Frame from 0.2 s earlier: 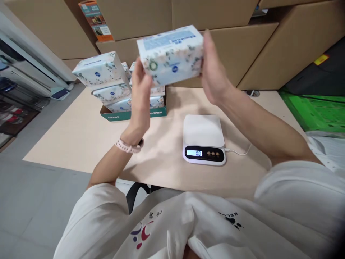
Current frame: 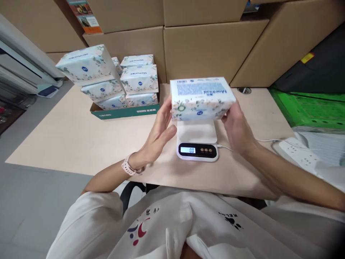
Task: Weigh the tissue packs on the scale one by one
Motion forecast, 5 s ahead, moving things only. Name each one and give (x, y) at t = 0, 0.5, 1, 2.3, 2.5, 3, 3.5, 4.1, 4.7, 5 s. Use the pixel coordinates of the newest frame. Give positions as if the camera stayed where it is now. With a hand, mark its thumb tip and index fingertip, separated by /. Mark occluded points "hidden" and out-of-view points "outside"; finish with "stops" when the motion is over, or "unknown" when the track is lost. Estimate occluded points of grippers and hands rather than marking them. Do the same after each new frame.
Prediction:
floral tissue pack: (202, 99) (203, 117) stops
left hand: (174, 124)/(173, 96) (169, 127)/(170, 113) (162, 126)/(169, 114) (159, 124)/(167, 112) (160, 124)/(168, 113) (160, 126)/(169, 113) (161, 124)/(173, 115) (162, 124)/(175, 117) stops
right hand: (231, 95)/(216, 83) (244, 134)/(245, 113) (257, 138)/(262, 114) (266, 148)/(268, 118) (262, 147)/(265, 118) (250, 144)/(250, 118) (246, 140)/(237, 118) (242, 136)/(230, 118) (243, 135)/(228, 118) (240, 135)/(228, 118)

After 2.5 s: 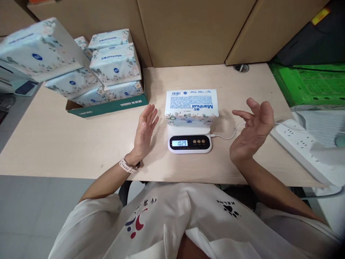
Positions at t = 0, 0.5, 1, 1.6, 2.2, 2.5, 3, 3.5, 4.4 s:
floral tissue pack: (191, 107) (191, 107) (191, 107) (191, 107) (191, 107) (191, 107) (191, 107) (191, 108) (276, 76)
left hand: (142, 121)/(152, 105) (143, 122)/(154, 106) (143, 121)/(159, 107) (145, 120)/(162, 109) stops
right hand: (256, 137)/(261, 103) (243, 134)/(244, 105) (239, 131)/(230, 106) (235, 126)/(223, 105) (236, 125)/(220, 106) (233, 125)/(220, 106) (232, 124)/(219, 105) (223, 125)/(217, 103) (320, 66)/(301, 64)

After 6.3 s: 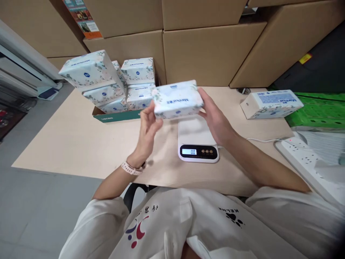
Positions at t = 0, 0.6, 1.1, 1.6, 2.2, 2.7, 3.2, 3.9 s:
floral tissue pack: (177, 100) (201, 124) stops
left hand: (160, 119)/(154, 106) (158, 115)/(152, 105) (153, 114)/(169, 114) (160, 122)/(174, 118) (164, 124)/(177, 121) stops
right hand: (203, 101)/(193, 87) (243, 119)/(231, 104) (259, 117)/(237, 108) (251, 129)/(227, 121) (248, 130)/(222, 128) stops

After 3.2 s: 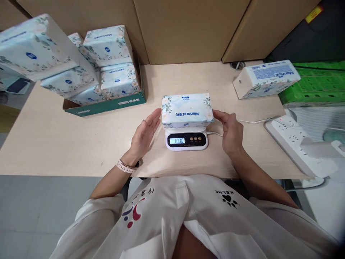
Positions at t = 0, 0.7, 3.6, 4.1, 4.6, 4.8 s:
floral tissue pack: (36, 47) (36, 47) hidden hidden (163, 78) (186, 101)

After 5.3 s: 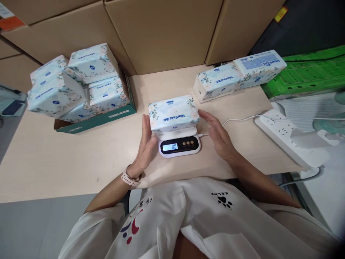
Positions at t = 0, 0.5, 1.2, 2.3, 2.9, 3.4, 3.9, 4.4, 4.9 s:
floral tissue pack: (173, 114) (173, 114) (173, 114) (173, 115) (286, 33) (264, 50) (275, 46) (270, 46) (270, 46)
left hand: (155, 136)/(145, 112) (142, 132)/(144, 113) (141, 133)/(144, 114) (147, 138)/(150, 118) (260, 71)/(246, 50) (212, 93)/(229, 66) (229, 91)/(247, 61) (60, 61)/(55, 54) outside/(47, 87)
right hand: (208, 128)/(200, 111) (213, 126)/(202, 112) (212, 127)/(201, 113) (204, 130)/(196, 113) (310, 27)/(315, 24) (291, 44)/(289, 42) (323, 25)/(317, 31) (174, 1)/(168, 27) unknown

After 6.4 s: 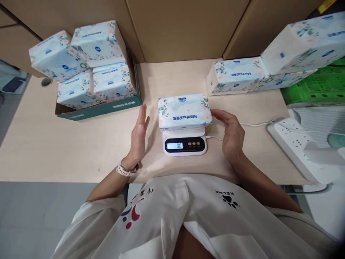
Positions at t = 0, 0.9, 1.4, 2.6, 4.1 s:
floral tissue pack: (184, 112) (184, 112) (183, 112) (251, 49) (251, 49)
floral tissue pack: (113, 83) (113, 83) (113, 83) (113, 83) (181, 114)
left hand: (139, 125)/(144, 104) (142, 121)/(152, 125) (158, 132)/(158, 111) (85, 81)/(85, 81) (164, 133)/(159, 106)
right hand: (232, 123)/(215, 112) (231, 123)/(211, 119) (215, 129)/(207, 110) (152, 70)/(145, 66) (205, 107)/(195, 100)

